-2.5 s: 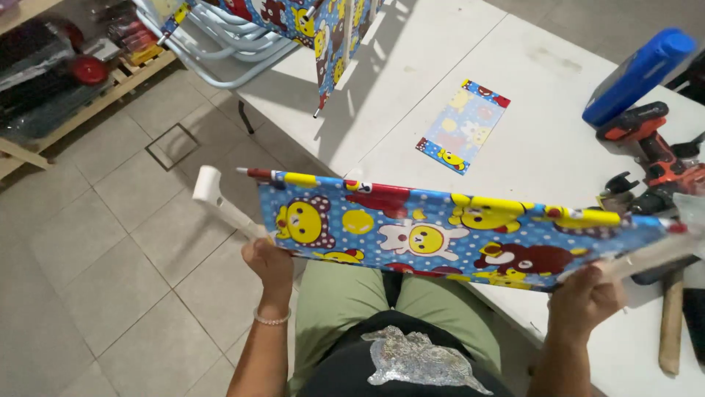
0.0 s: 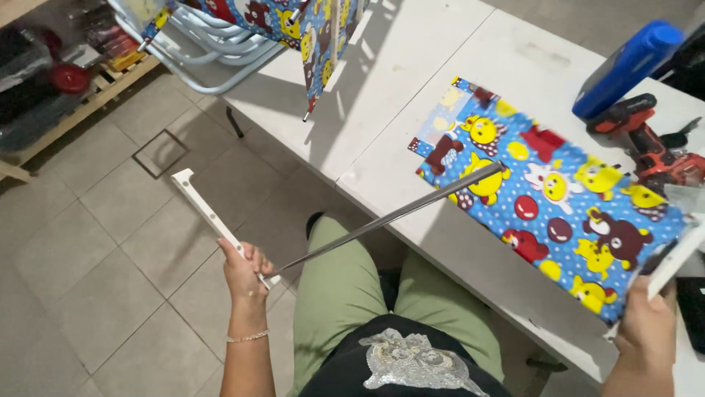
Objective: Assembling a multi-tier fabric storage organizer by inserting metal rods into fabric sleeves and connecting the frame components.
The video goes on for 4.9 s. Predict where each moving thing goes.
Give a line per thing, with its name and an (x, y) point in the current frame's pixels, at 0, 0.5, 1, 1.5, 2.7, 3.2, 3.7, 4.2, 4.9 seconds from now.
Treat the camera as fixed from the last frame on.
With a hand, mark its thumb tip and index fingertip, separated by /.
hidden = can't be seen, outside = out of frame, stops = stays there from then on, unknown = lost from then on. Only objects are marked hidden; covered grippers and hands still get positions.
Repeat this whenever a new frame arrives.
large cartoon-print fabric panel: (545, 204) (531, 221) (531, 216) (531, 216) (531, 216) (531, 216) (531, 216) (531, 216) (514, 246)
white plastic side bracket: (220, 226) (281, 216) (339, 199) (342, 214) (352, 263) (361, 126) (374, 50) (367, 52) (360, 69)
white plastic side bracket: (666, 270) (639, 280) (665, 247) stops
metal rod: (386, 221) (462, 218) (573, 270) (545, 239) (604, 209) (454, 108) (419, 19) (422, 18) (421, 58)
left hand: (218, 239)/(249, 259) (276, 229)/(302, 250) (337, 212)/(365, 239) (328, 214)/(360, 228) (317, 308)/(340, 303) (352, 158)/(351, 140) (369, 74)/(370, 72) (367, 85)/(368, 79) (403, 233)/(406, 223)
right hand: (646, 274)/(629, 288) (644, 287)/(668, 297) (401, 294)/(395, 278) (381, 275)/(379, 259) (385, 250)/(408, 246) (398, 203)/(393, 202) (375, 126)/(373, 126) (374, 144)/(365, 130) (582, 217)/(583, 201)

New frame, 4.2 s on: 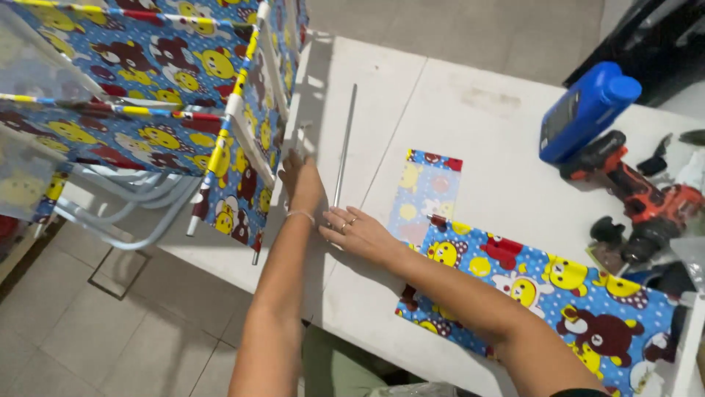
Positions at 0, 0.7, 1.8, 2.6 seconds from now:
large cartoon-print fabric panel: (540, 303) (518, 320) (396, 297) (394, 328)
white plastic side bracket: (302, 154) (299, 169) stops
white plastic side bracket: (690, 342) (690, 342) (690, 342) outside
metal rod: (346, 146) (350, 174) stops
left hand: (313, 178)/(312, 170) (395, 369)/(396, 349) (401, 335)/(404, 337) (364, 351)/(352, 343)
right hand: (337, 244)/(324, 233) (580, 277)/(574, 256) (426, 395)/(426, 382) (505, 394)/outside

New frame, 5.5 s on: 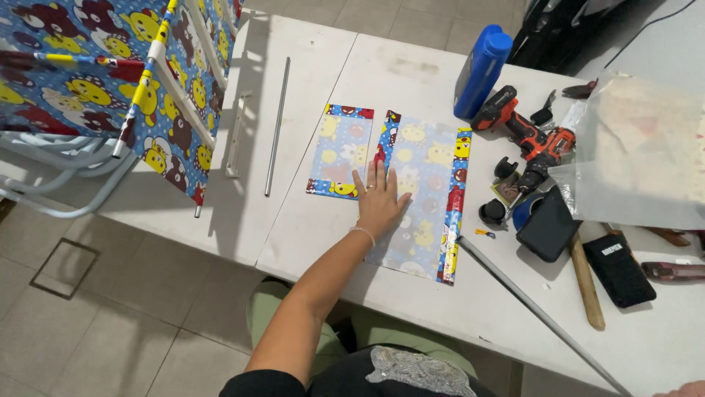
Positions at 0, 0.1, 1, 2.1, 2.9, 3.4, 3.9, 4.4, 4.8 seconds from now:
white plastic side bracket: hidden hidden (482, 259) (474, 266) (594, 240) (541, 226) (519, 227) (400, 221) (270, 153)
metal rod: hidden (525, 304) (320, 337) (312, 340) (230, 286) (281, 123) (278, 130) (269, 125) (269, 125)
left hand: (411, 193)/(392, 172) (417, 195)/(405, 164) (389, 311)/(377, 303) (341, 320)/(302, 317) (246, 265)/(248, 274) (294, 153)/(295, 138) (301, 157)/(296, 145) (279, 159)/(274, 149) (283, 177)/(277, 167)

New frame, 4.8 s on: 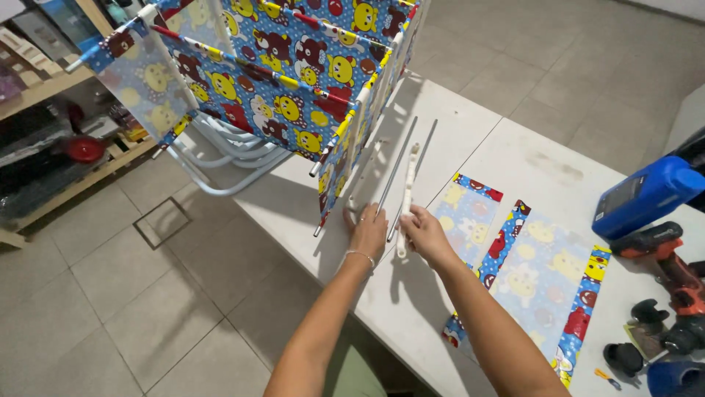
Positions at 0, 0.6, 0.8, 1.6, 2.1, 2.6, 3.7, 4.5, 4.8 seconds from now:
white plastic side bracket: (408, 201) (382, 182) (371, 168) stops
small cartoon-print fabric panel: (333, 176) (333, 176) (333, 176) (333, 176) (333, 176) (338, 164) (324, 187) (285, 264) (304, 309)
multi-tier fabric organizer frame: (286, 55) (286, 55) (286, 55) (272, 51) (270, 46) (282, 46) (276, 49) (268, 54) (263, 56)
left hand: (387, 219)/(385, 208) (388, 244)/(389, 235) (374, 233)/(374, 232) (268, 180)/(256, 161) (327, 140)/(344, 115) (337, 124)/(354, 109) (328, 122)/(349, 107) (325, 126)/(350, 104) (316, 127)/(352, 103)
right hand: (400, 218)/(403, 211) (378, 191)/(387, 185) (380, 191)/(384, 188) (338, 127)/(346, 126) (356, 127)/(366, 126) (322, 180)/(340, 203) (301, 222)/(322, 242) (292, 314)/(299, 316) (345, 312)/(343, 299)

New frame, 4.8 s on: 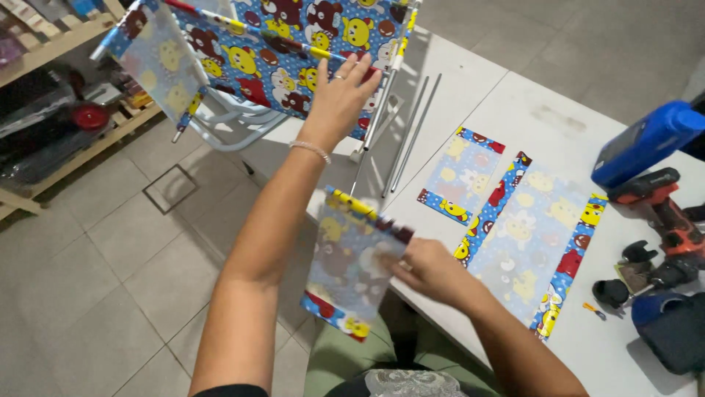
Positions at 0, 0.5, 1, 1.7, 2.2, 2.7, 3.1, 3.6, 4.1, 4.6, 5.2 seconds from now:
small cartoon-print fabric panel: (352, 265) (470, 169) (466, 171) (463, 160) stops
small cartoon-print fabric panel: (157, 66) (157, 66) (157, 66) (157, 66) (165, 103) (175, 111) (184, 125) (194, 138) (184, 142) (188, 146) (213, 143)
multi-tier fabric organizer frame: (297, 31) (309, 19) (309, 19) (291, 30) (276, 20) (271, 24) (285, 22) (268, 21) (282, 22) (277, 24) (274, 27)
left hand: (345, 97)/(379, 72) (333, 180)/(341, 151) (274, 180)/(274, 156) (135, 79)/(110, 32) (153, 107)/(138, 103) (178, 119)/(171, 137) (183, 130)/(183, 153) (195, 145)/(196, 164) (190, 153)/(183, 171) (197, 160)/(193, 178) (235, 188)/(235, 200)
right hand: (385, 265)/(381, 255) (496, 145)/(506, 145) (492, 150)/(515, 139) (373, 106)/(375, 98) (418, 78)/(412, 63) (318, 72)/(311, 38) (254, 62)/(250, 64) (253, 58)/(251, 59) (250, 64)/(253, 68) (252, 68)/(254, 71) (254, 69)/(250, 69)

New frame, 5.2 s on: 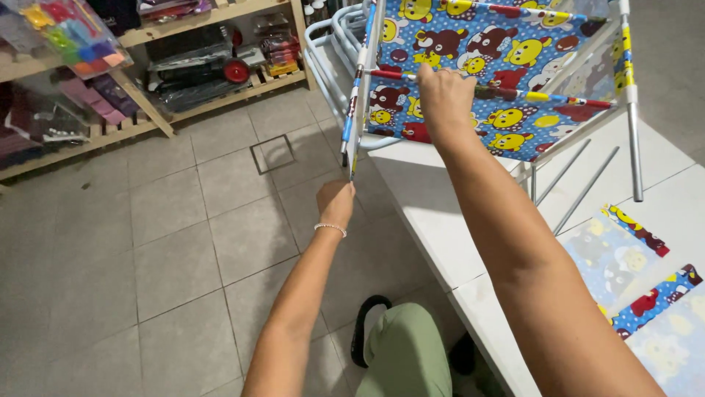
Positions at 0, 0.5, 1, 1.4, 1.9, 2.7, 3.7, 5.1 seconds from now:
small cartoon-print fabric panel: (351, 138) (360, 142) (358, 149) (359, 163) (357, 249) (638, 361) outside outside
multi-tier fabric organizer frame: (485, 53) (488, 50) (489, 48) (490, 47) (489, 43) (519, 80) (519, 80) (499, 49)
left hand: (351, 185)/(346, 196) (365, 154)/(355, 175) (374, 179)/(348, 189) (356, 196)/(351, 211) (361, 284)/(339, 317) (551, 386)/(549, 361) (542, 285)/(522, 267) (559, 143)/(570, 115)
right hand: (431, 85)/(427, 84) (435, 85)/(432, 87) (436, 87)/(430, 91) (438, 82)/(432, 85) (432, 89)/(429, 85) (635, 296)/(633, 292) (692, 196)/(683, 196) (603, 120)/(584, 125)

